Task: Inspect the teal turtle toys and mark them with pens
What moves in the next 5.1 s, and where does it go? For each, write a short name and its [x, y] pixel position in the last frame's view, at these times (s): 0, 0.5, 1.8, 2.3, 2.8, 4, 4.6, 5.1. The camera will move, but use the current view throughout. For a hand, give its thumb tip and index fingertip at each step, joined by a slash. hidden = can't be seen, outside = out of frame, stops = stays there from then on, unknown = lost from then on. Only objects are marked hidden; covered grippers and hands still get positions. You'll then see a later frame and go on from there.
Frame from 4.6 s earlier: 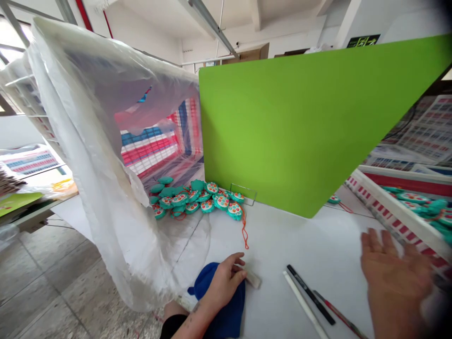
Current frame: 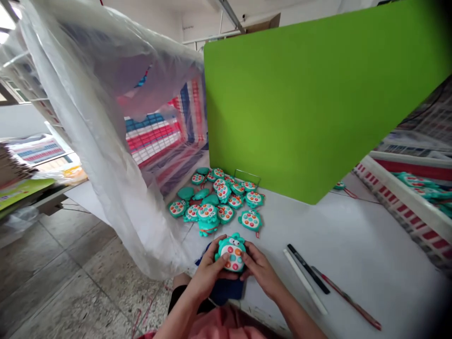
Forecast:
teal turtle toy: [232, 254] [231, 260] [242, 263] [267, 247] hidden hidden hidden hidden
teal turtle toy: [250, 220] [250, 220] [250, 220] [250, 220] [252, 219] [247, 248] stops
left hand: [230, 255]/[226, 237] [241, 270]/[228, 242] [242, 246]/[238, 244] [230, 230]/[233, 226] [256, 232]/[253, 216] [255, 258]/[241, 228] [257, 260]/[241, 227] [244, 239]/[239, 225]
right hand: [241, 251]/[235, 243] [242, 250]/[234, 246] [252, 250]/[235, 250] [284, 236]/[265, 234] [425, 248]/[404, 238] [259, 241]/[248, 235] [259, 243]/[250, 231] [246, 262]/[247, 229]

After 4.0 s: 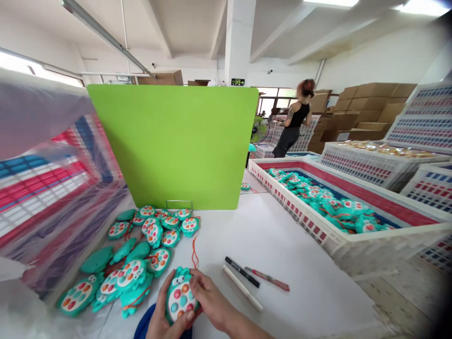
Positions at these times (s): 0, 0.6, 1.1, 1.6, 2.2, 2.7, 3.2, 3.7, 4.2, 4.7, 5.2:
teal turtle toy: [182, 297] [180, 297] [180, 295] [183, 299] [171, 294] [174, 301] [181, 314] [199, 273] [176, 303] [166, 327] [170, 323]
red craft knife: [268, 279] [268, 279] [268, 279] [268, 279] [268, 279] [268, 279] [268, 279] [268, 279] [268, 279] [268, 279] [260, 274]
left hand: [190, 306]/[175, 272] [188, 308]/[173, 273] [173, 289]/[170, 272] [191, 311]/[175, 272] [168, 290]/[158, 272] [173, 299]/[173, 274] [160, 280]/[164, 281] [161, 280]/[161, 276] [172, 289]/[179, 283] [153, 309]/[164, 304] [158, 303]/[171, 300]
right hand: [190, 280]/[181, 278] [190, 284]/[183, 271] [178, 321]/[180, 271] [185, 292]/[182, 282] [177, 314]/[177, 271] [184, 306]/[166, 285] [194, 295]/[172, 297] [209, 257]/[194, 259] [191, 282]/[178, 284] [215, 268]/[212, 269] [256, 273]/[259, 274]

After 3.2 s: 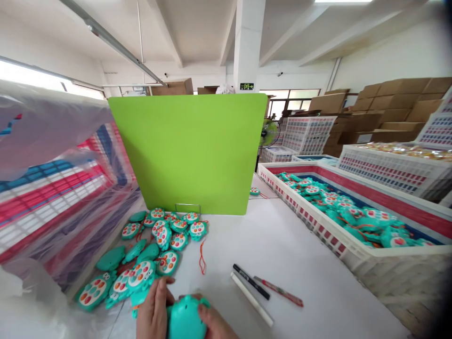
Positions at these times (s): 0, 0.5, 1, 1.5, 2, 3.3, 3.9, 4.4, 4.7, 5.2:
teal turtle toy: [187, 319] [205, 278] [183, 308] [172, 332] [177, 327] stops
red craft knife: [280, 291] [280, 291] [280, 291] [280, 291] [269, 286] [196, 315] [196, 315] [195, 316] stops
left hand: [168, 282]/[171, 284] [168, 283]/[169, 279] [179, 293]/[186, 287] [160, 311]/[171, 308] [165, 306]/[177, 305] [164, 306]/[172, 308] stops
right hand: [200, 300]/[178, 301] [216, 263]/[201, 264] [197, 288]/[185, 288] [222, 275]/[219, 276] [266, 283]/[269, 285] [185, 335]/outside [184, 335]/outside [184, 335]/outside [183, 335]/outside outside

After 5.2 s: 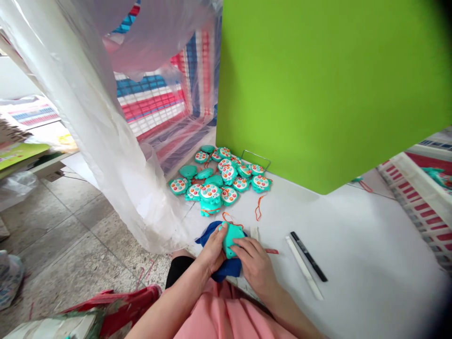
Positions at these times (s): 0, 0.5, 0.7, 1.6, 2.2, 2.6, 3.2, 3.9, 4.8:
teal turtle toy: [234, 240] [233, 242] [235, 240] [246, 245] [243, 247] [245, 248] hidden hidden hidden
teal turtle toy: [210, 193] [210, 193] [210, 193] [210, 193] [210, 193] [210, 193] [212, 194] [232, 224] [236, 233]
red craft knife: [260, 249] [278, 252] [284, 259] stops
left hand: [229, 223]/[234, 227] [223, 223]/[234, 226] [224, 223]/[235, 222] [254, 261]/[240, 219] [238, 228]/[241, 230] [235, 224]/[241, 225] [223, 199]/[219, 189] [236, 230]/[234, 225] [244, 245]/[232, 214]
right hand: [241, 252]/[230, 250] [264, 248]/[254, 240] [247, 248]/[247, 228] [253, 238]/[247, 230] [257, 239]/[244, 230] [263, 237]/[251, 229] unknown

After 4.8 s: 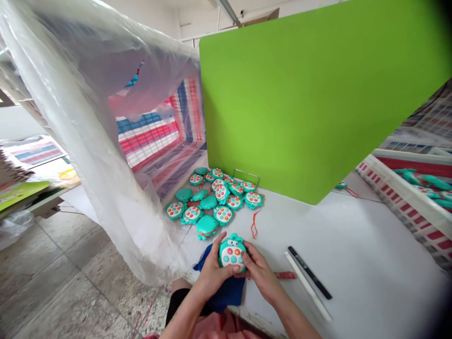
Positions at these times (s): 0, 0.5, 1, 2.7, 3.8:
teal turtle toy: [207, 225] [207, 225] [207, 225] [209, 222] [237, 249]
left hand: [238, 265]/[227, 234] [235, 258]/[229, 235] [232, 251]/[227, 235] [207, 223]/[208, 218] [242, 258]/[229, 230]
right hand: [242, 250]/[237, 239] [242, 253]/[237, 239] [237, 272]/[238, 237] unknown

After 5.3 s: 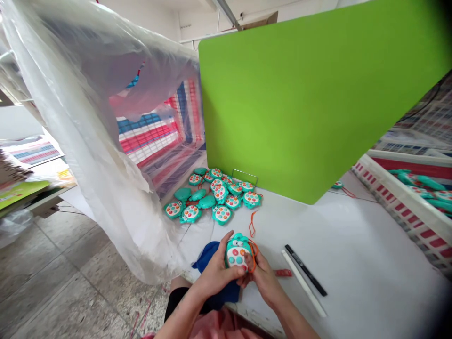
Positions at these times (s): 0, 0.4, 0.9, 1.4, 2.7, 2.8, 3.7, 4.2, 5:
teal turtle toy: [191, 214] [191, 214] [191, 214] [191, 214] [191, 213] [193, 213] [239, 249] [236, 243] [236, 251]
left hand: [243, 264]/[233, 233] [236, 251]/[233, 236] [245, 271]/[231, 233] [230, 245]/[230, 235] [197, 219]/[194, 209] [195, 216]/[193, 211] [235, 268]/[236, 232] [242, 260]/[239, 235] [249, 270]/[243, 241]
right hand: [245, 250]/[240, 243] [253, 247]/[238, 243] [245, 249]/[239, 242] [234, 262]/[238, 239] unknown

